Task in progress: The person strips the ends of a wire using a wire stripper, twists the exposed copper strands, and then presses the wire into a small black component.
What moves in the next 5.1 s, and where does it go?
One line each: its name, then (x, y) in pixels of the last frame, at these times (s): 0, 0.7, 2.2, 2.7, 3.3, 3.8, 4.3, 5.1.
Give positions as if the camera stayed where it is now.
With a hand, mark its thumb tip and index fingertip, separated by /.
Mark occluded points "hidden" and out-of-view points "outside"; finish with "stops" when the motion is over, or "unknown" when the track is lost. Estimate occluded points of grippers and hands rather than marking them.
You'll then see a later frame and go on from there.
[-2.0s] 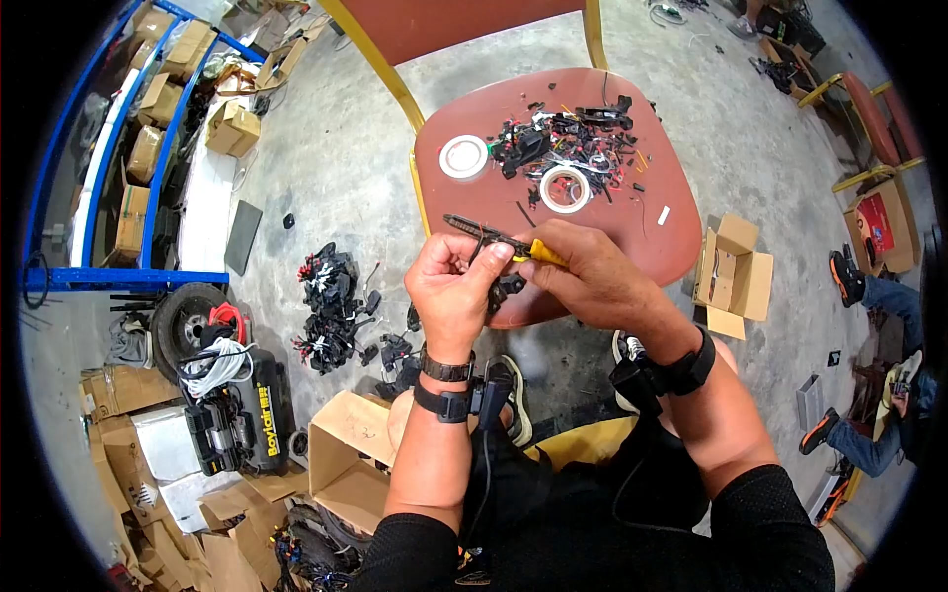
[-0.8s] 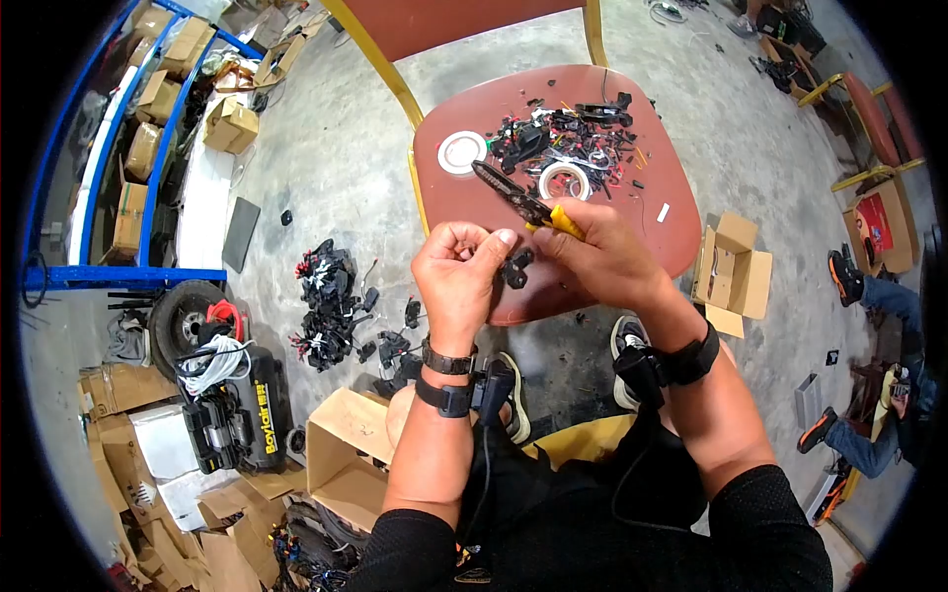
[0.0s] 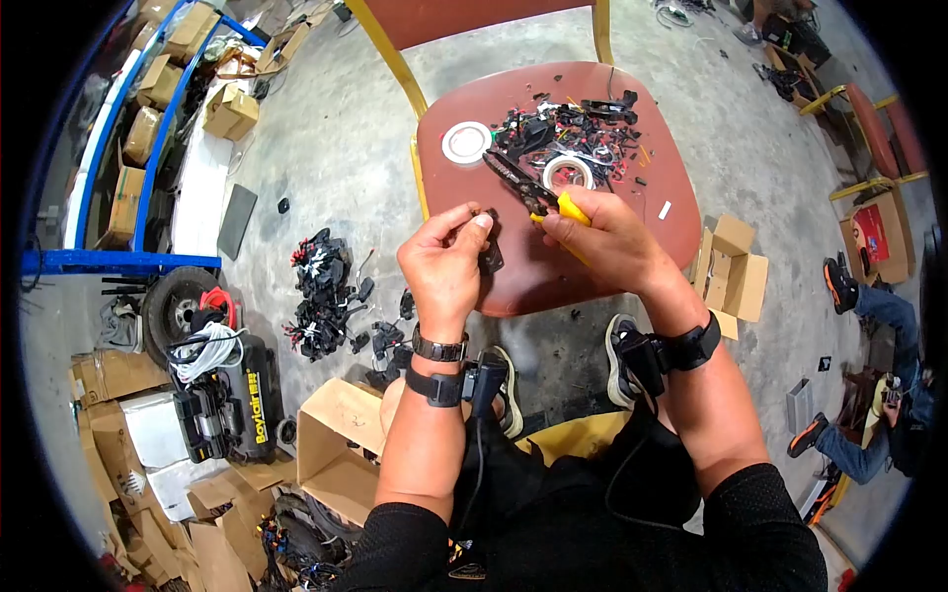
yellow-handled wire stripper: (554, 201) (552, 204) (545, 213) (545, 216) (541, 224) stops
small black component with wire lead: (490, 258) (508, 241) (515, 254) (517, 256) (518, 252) (519, 253) (521, 253) (523, 261)
left hand: (482, 217)/(475, 207) (483, 210)/(482, 202) (503, 220)/(500, 215) (506, 223)/(505, 218) (506, 223)/(505, 216) (509, 224)/(506, 218) (509, 223)/(508, 218) (517, 224)/(509, 228)
right hand: (549, 224)/(551, 227) (549, 225)/(551, 226) (548, 227)/(536, 218) (549, 230)/(537, 219) (546, 241)/(532, 219) stops

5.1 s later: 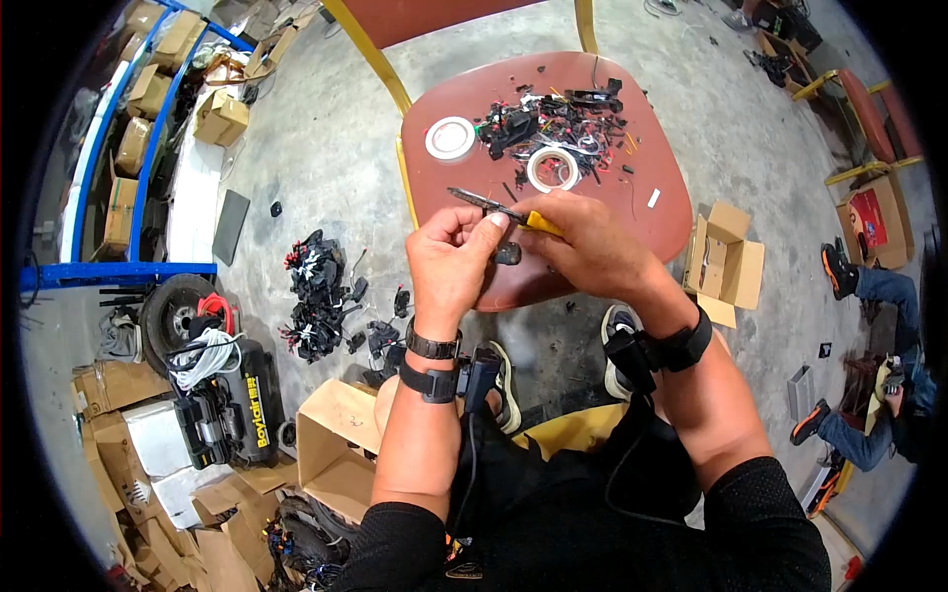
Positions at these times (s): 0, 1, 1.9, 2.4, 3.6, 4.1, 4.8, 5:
yellow-handled wire stripper: (524, 219) (524, 221) (537, 203) (558, 186) (561, 202) (552, 201) stops
small black component with wire lead: (507, 255) (495, 267) (511, 249) (531, 237) (537, 241) (528, 243) stops
left hand: (499, 217)/(492, 222) (494, 217)/(483, 229) (507, 195)/(500, 208) (525, 177)/(512, 202) (528, 200)/(528, 204) (522, 200)/(520, 207) (520, 192)/(515, 208) (521, 190)/(515, 206)
right hand: (528, 239)/(519, 216) (524, 242)/(511, 226) (534, 220)/(526, 207) (555, 204)/(546, 194) (566, 219)/(557, 193) (554, 217)/(544, 195) stops

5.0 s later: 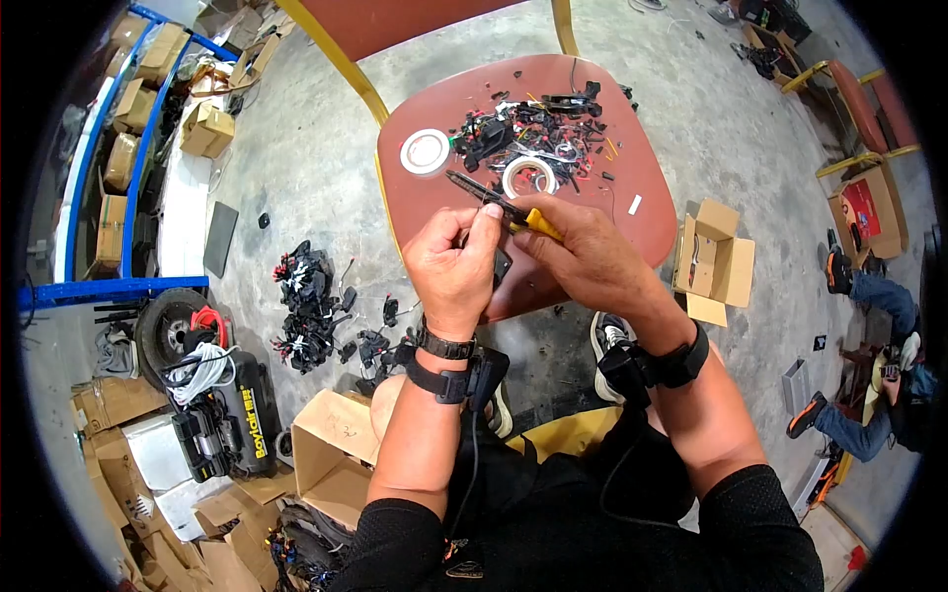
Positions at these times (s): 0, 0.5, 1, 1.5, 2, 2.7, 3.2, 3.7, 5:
yellow-handled wire stripper: (523, 216) (524, 213) (598, 164) (588, 172) stops
small black component with wire lead: (501, 265) (499, 266) (504, 259) (501, 257) (510, 317) (497, 325) (474, 320) (482, 340) (467, 290)
left hand: (492, 208)/(487, 225) (490, 206)/(484, 229) (495, 209)/(488, 223) (474, 228)/(483, 203) (498, 291)/(510, 265) (480, 316)/(486, 303) (460, 297)/(462, 284) (476, 304)/(480, 289) (449, 240)/(449, 232)
right hand: (523, 234)/(512, 214) (524, 234)/(514, 210) (594, 185)/(596, 177) (592, 188)/(595, 157) (504, 277)/(489, 252) (488, 292)/(487, 293) (473, 318)/(465, 284) (497, 272)/(498, 270) (522, 251)/(517, 234)

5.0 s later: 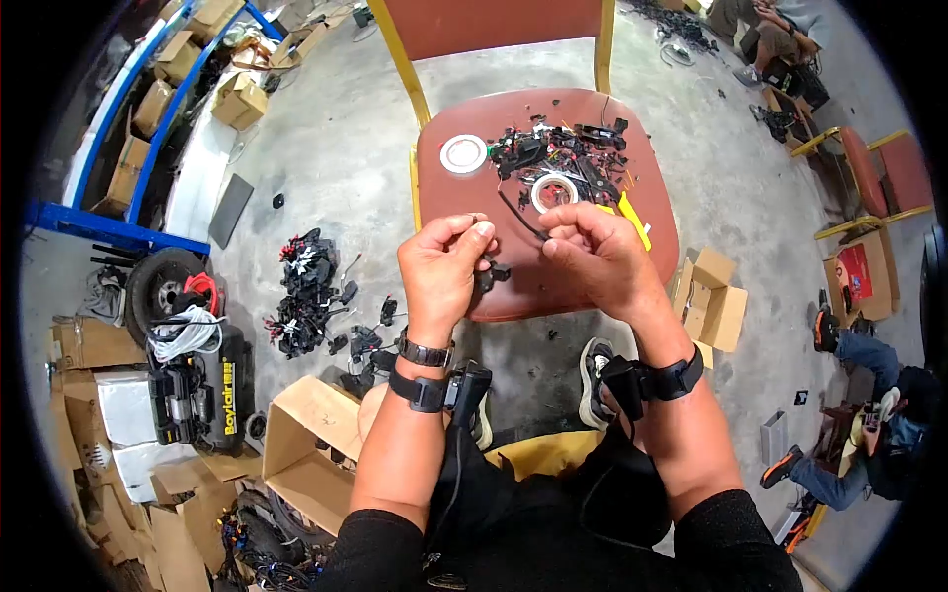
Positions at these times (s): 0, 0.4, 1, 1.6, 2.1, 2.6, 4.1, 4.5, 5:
small black component with wire lead: (492, 275) (492, 286) (487, 294) (507, 305) (502, 311) (503, 307) (509, 318) (526, 334) (533, 352)
short black wire piece: (521, 218) (531, 251) (523, 259) (509, 270) (495, 281) (500, 274) (507, 289) (511, 293) (522, 312)
left hand: (484, 226)/(484, 220) (476, 247)/(472, 234) (468, 266)/(468, 249) (482, 275)/(482, 260) (481, 277)/(482, 263) (482, 277)/(484, 263) (500, 290)/(504, 277) (514, 299)/(518, 290) (522, 322)/(523, 318)
right hand: (549, 246)/(546, 230) (557, 271)/(551, 259) (548, 279)/(544, 271) (532, 286)/(526, 279) (520, 291)/(508, 279) (521, 288)/(515, 280) (527, 298)/(522, 288) (526, 310)/(518, 292) (539, 300)/(517, 282)

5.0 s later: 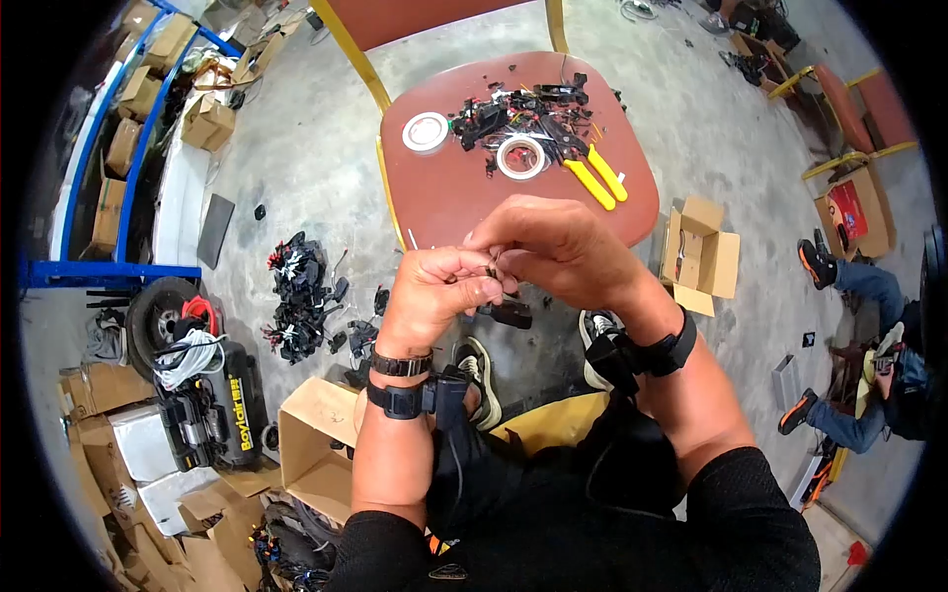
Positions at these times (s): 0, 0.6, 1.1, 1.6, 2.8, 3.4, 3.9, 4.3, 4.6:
small black component with wire lead: (511, 314) (508, 326) (505, 327) (502, 295) (502, 328) (496, 314) (502, 339) (500, 299) (507, 334)
left hand: (496, 285)/(498, 281) (493, 302)/(501, 285) (492, 305)/(501, 284) (492, 280)/(495, 272) (496, 299)/(501, 289) (489, 285)/(487, 285) (488, 303)/(491, 294) (499, 281)/(500, 278) (491, 302)/(493, 303)
right hand: (509, 259)/(481, 243) (504, 275)/(492, 266) (506, 280)/(496, 271) (509, 259)/(510, 256) (512, 276)/(508, 270) (521, 252)/(489, 227) (502, 278)/(484, 258) (523, 260)/(498, 240) (514, 270)/(489, 242)

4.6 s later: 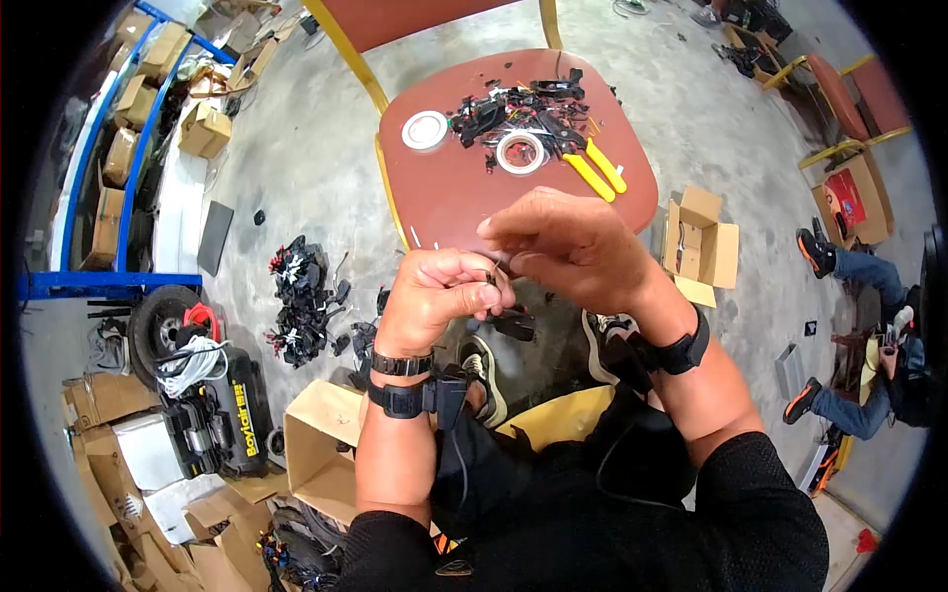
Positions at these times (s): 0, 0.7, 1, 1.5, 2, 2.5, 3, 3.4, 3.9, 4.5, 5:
small black component with wire lead: (514, 324) (514, 294) (507, 306) (514, 325) (511, 307) (518, 339) (508, 280) (509, 330) (513, 324) (505, 323) (504, 345)
short black wire piece: (492, 280) (517, 268) (499, 265) (502, 278) (497, 267) (501, 289) (510, 259) (490, 278) (505, 278) (491, 272) (495, 286)
left hand: (497, 292)/(498, 294) (516, 280)/(517, 276) (501, 278)/(502, 274) (506, 289)/(505, 291) (502, 278)/(503, 276) (499, 305)/(505, 294) (507, 264)/(508, 262) (494, 295)/(496, 293) (505, 289)/(507, 284) (493, 285)/(494, 285) (492, 300)/(497, 296)
right hand: (519, 259)/(494, 231) (529, 247)/(510, 225) (517, 244)/(492, 215) (514, 264)/(498, 250) (527, 243)/(500, 218) (515, 271)/(494, 250) (520, 234)/(500, 210) (513, 272)/(479, 228) (516, 262)/(498, 241) (520, 249)/(493, 221) (509, 274)/(490, 250)

